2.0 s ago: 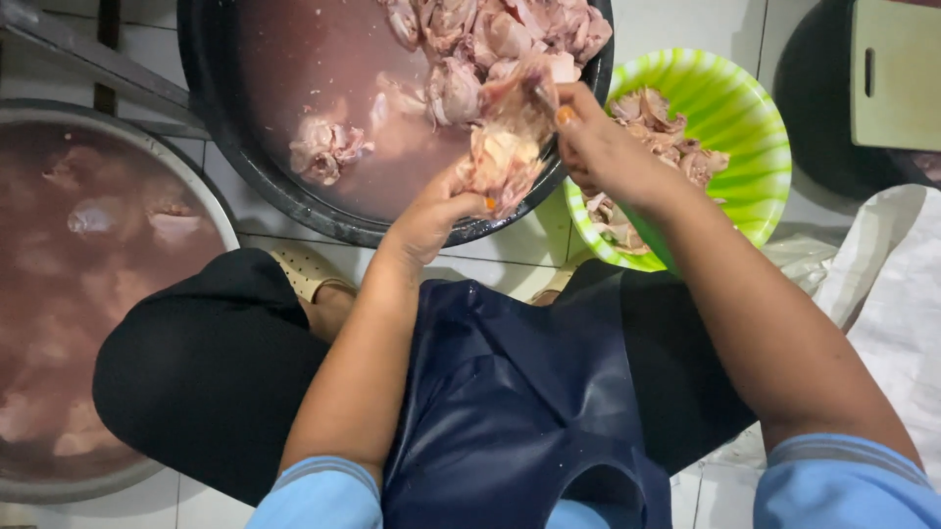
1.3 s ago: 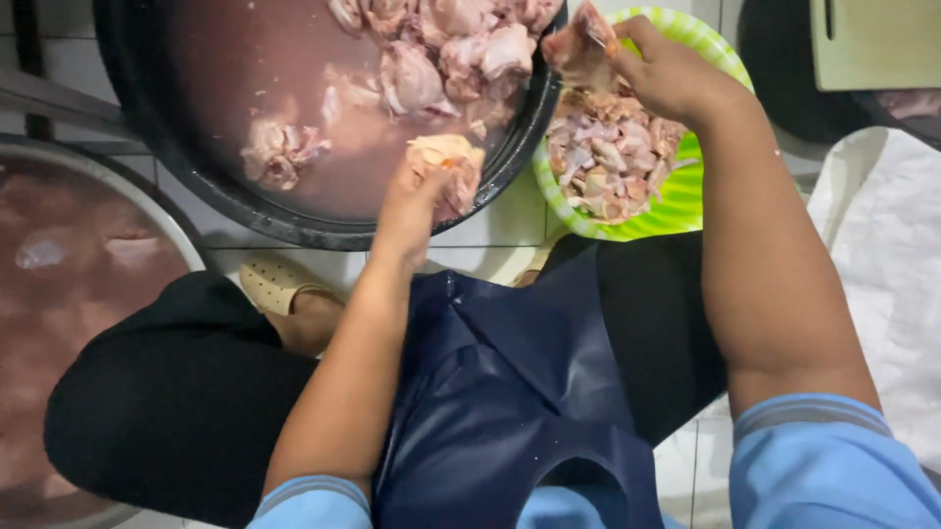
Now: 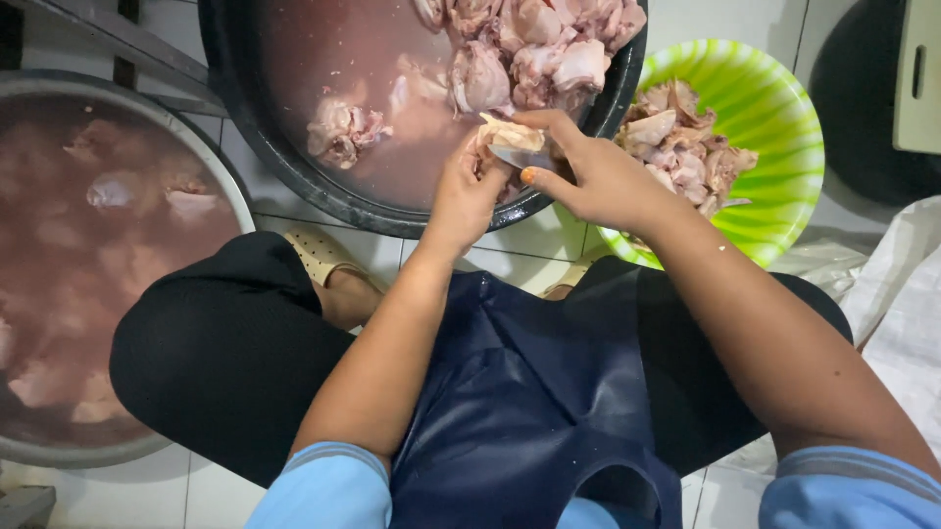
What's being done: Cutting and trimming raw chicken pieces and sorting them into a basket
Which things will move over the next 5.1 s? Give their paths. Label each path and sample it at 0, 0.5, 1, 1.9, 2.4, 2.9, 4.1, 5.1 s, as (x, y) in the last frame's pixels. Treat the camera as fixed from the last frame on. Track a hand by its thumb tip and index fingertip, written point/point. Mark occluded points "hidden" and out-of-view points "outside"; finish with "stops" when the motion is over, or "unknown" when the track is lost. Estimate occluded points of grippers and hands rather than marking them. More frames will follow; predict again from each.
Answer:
green-handled knife: (556, 168) (553, 155) (577, 170) (636, 168) (559, 166) (537, 160) (597, 202) (586, 154)
small chicken piece with yellowish skin: (509, 147) (508, 146) (508, 156) (512, 152) (500, 143) (489, 148) (490, 171) (517, 134)
left hand: (518, 149)/(516, 140) (514, 164)/(516, 124) (522, 170)/(517, 136) (521, 164)/(515, 129) (510, 159)/(504, 142) (507, 163)/(495, 150) (494, 155)/(519, 169) (503, 144)/(507, 120)
right hand: (526, 173)/(520, 123) (522, 156)/(521, 124) (524, 148)/(520, 125) (590, 97)/(589, 27) (527, 167)/(505, 110) (520, 153)/(496, 114) (531, 179)/(503, 129) (563, 143)/(545, 121)

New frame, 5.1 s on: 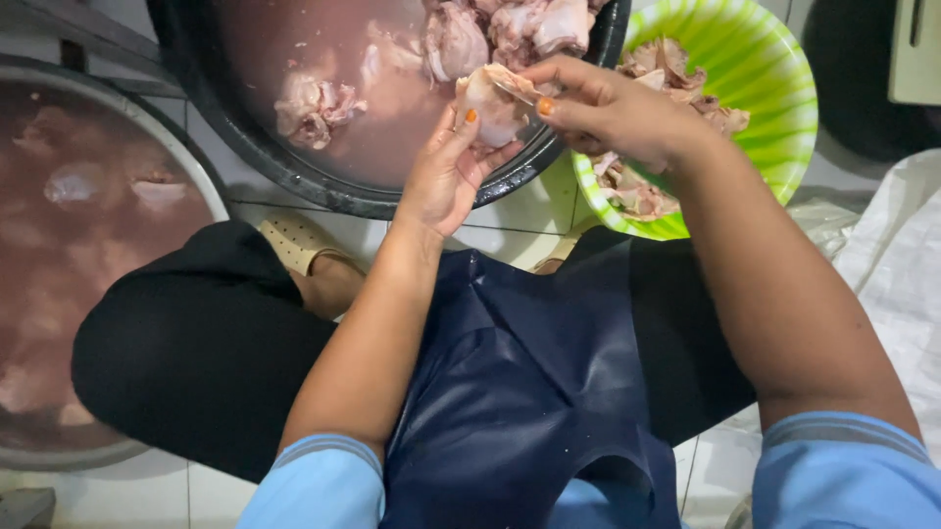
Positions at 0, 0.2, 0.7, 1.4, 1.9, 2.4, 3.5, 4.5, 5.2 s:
green-handled knife: (566, 125) (643, 112) (801, 85) (644, 127) (611, 118) (596, 124) (625, 116) (589, 120) (534, 129)
small chicken piece with yellowish skin: (494, 106) (587, 66) (732, 145) stops
large chicken chunk with yellowish skin: (157, 190) (157, 190) (157, 190) (157, 190) (157, 190) (150, 175) (22, 168) (482, 131) (485, 128)
left hand: (478, 118)/(482, 91) (466, 119)/(479, 102) (403, 96)/(406, 78) (93, 303)/(82, 296) (235, 284)/(206, 279) (181, 187)/(136, 164) (28, 211)/outside (484, 161)/(449, 94) (486, 170)/(462, 125)
right hand: (542, 114)/(522, 90) (636, 82)/(618, 62) (760, 52)/(772, 73) (587, 102)/(566, 80) (561, 117)/(554, 94) (543, 119)/(542, 91) (563, 79)/(561, 63) (571, 127)/(567, 121) (507, 150)/(522, 108)

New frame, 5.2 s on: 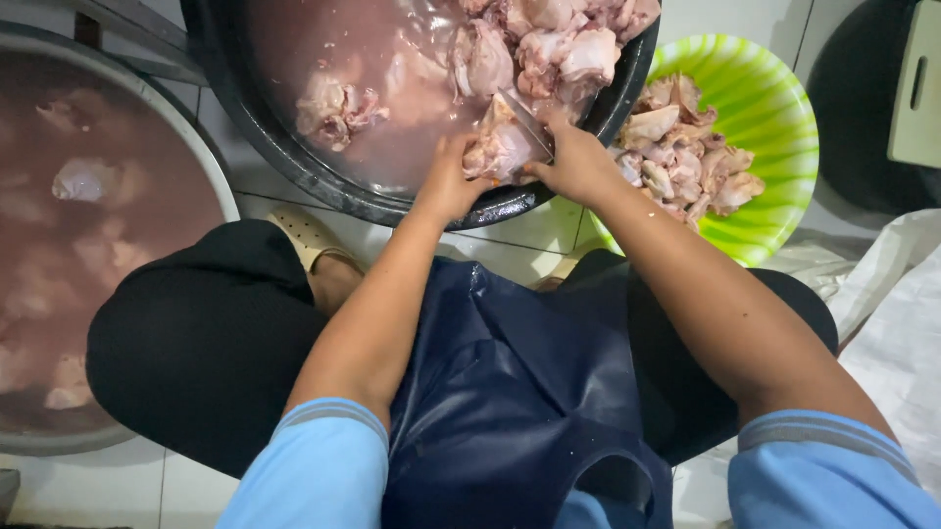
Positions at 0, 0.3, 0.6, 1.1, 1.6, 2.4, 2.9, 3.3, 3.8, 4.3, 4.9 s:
green-handled knife: (550, 150) (576, 150) (563, 153) (548, 157) (575, 184) (522, 141) (531, 139) (574, 144) (622, 123) (559, 122) (538, 134)
large chicken chunk with yellowish skin: (501, 144) (510, 136) (503, 133) (504, 137) (506, 131) (489, 130) (490, 140) (491, 138) (491, 138) (492, 141) (476, 150)
small pink chicken strip: hidden hidden hidden hidden hidden hidden hidden (533, 145) (609, 164) hidden hidden
left hand: (498, 185)/(479, 139) (510, 182)/(492, 138) (510, 168)/(486, 137) (500, 170)/(487, 137) (510, 154)/(471, 137) (502, 171)/(458, 110) (490, 166)/(458, 111) (485, 148)/(466, 115) (521, 157)/(514, 144) (503, 162)/(454, 114) (472, 175)/(461, 122)
right hand: (521, 169)/(540, 129) (553, 140)/(557, 128) (531, 146)/(542, 137) (517, 167)/(536, 152) (547, 152)/(535, 141) (502, 152)/(524, 131) (511, 169)/(518, 151) (532, 138)/(538, 139) (608, 150)/(610, 158) (538, 149)/(545, 105) (503, 140)/(509, 134)

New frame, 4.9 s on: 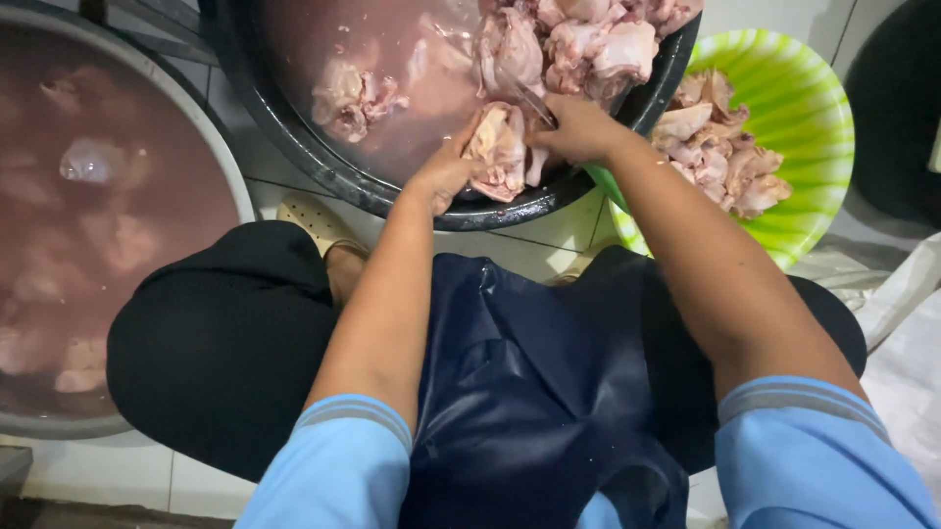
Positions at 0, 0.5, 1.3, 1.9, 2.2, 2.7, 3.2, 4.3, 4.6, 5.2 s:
green-handled knife: (566, 135) (620, 118) (513, 132) (515, 127) (563, 148) (569, 117) (551, 113) (494, 185) (497, 190) (504, 183)
large chicken chunk with yellowish skin: (500, 150) (503, 139) (495, 143) (504, 143) (514, 150) (534, 137) (531, 133) (522, 138) stops
large pink bony chicken chunk: hidden hidden hidden hidden hidden hidden hidden (139, 226) (163, 244) (147, 138)
left hand: (494, 174)/(484, 117) (520, 175)/(465, 123) (522, 180)/(459, 124) (509, 178)/(465, 127) (506, 154)/(464, 122) (514, 147)/(501, 142) (471, 173)/(451, 120) (177, 228)/(157, 226) (196, 238)/(151, 225) (136, 151)/(153, 145)
right hand: (530, 140)/(535, 134) (596, 137)/(604, 134) (491, 146)/(517, 109) (488, 144)/(517, 113) (526, 147)/(519, 118) (547, 136)/(562, 90) (527, 134)/(549, 95) (489, 195)/(477, 155) (487, 197)/(494, 175) (491, 186)/(497, 177)

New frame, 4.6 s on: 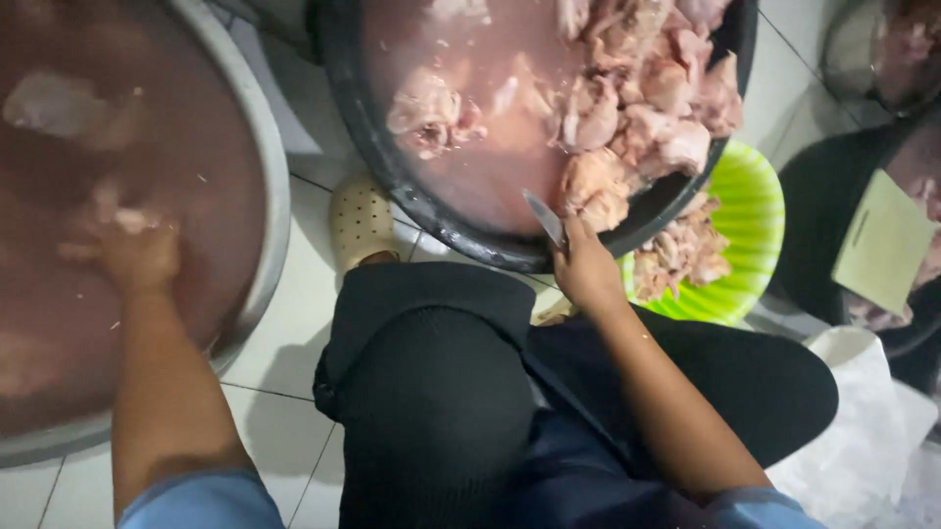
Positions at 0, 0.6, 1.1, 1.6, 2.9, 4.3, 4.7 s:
green-handled knife: (562, 241) (569, 235) (616, 241) (607, 243) (590, 185) (728, 237) (794, 279)
large pink bony chicken chunk: (125, 217) (289, 135) (557, 101) (554, 138) (549, 138) (671, 187) (663, 175)
small pale chicken wing piece: hidden hidden hidden hidden hidden (698, 238) (750, 269)
left hand: (174, 218)/(110, 191) (274, 148)/(289, 143) (562, 122)/(519, 59) (522, 141)/(526, 106) (564, 131)/(539, 86) (666, 164)/(607, 134) (670, 183)/(644, 127)
right hand: (553, 246)/(558, 225) (560, 237)/(561, 227) (603, 220)/(591, 212) (592, 227)/(598, 203) (566, 174)/(578, 164) (710, 252)/(723, 245) (774, 279)/(777, 270)

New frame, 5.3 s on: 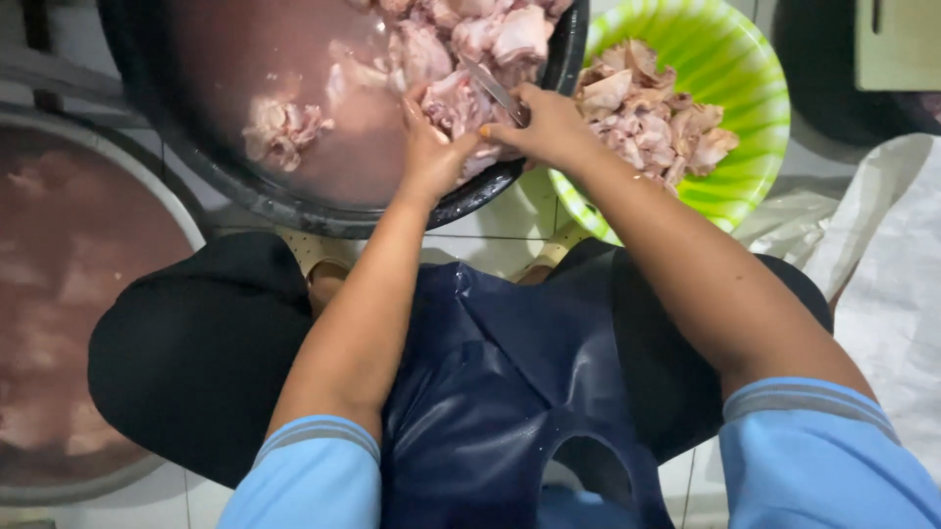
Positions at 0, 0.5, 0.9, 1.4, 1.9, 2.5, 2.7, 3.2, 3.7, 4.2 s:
green-handled knife: (525, 121) (515, 107) (557, 126) (626, 112) (521, 104) (533, 141) (536, 142) (538, 131) (574, 72) (557, 52)
large pink bony chicken chunk: (463, 106) (455, 103) (459, 105) (476, 88) (473, 95) (471, 112) (474, 112) (475, 113) (499, 107) (499, 95)
small pink chicken scrap: hidden hidden (520, 96) (591, 89) hidden hidden hidden hidden hidden hidden
left hand: (476, 131)/(430, 86) (472, 130)/(428, 86) (459, 134)/(420, 83) (473, 128)/(421, 81) (451, 100)/(427, 90) (469, 117)/(438, 92) (468, 122)/(438, 87) (464, 116)/(443, 84) (460, 110)/(445, 100) (415, 177)/(402, 156)
right hand: (482, 131)/(508, 110) (485, 117)/(499, 113) (510, 107)/(511, 106) (590, 87)/(591, 92) (501, 127)/(516, 103) (500, 127)/(506, 121) (501, 128)/(505, 122) (509, 124)/(511, 113) (551, 81)/(572, 61) (534, 66)/(545, 19)

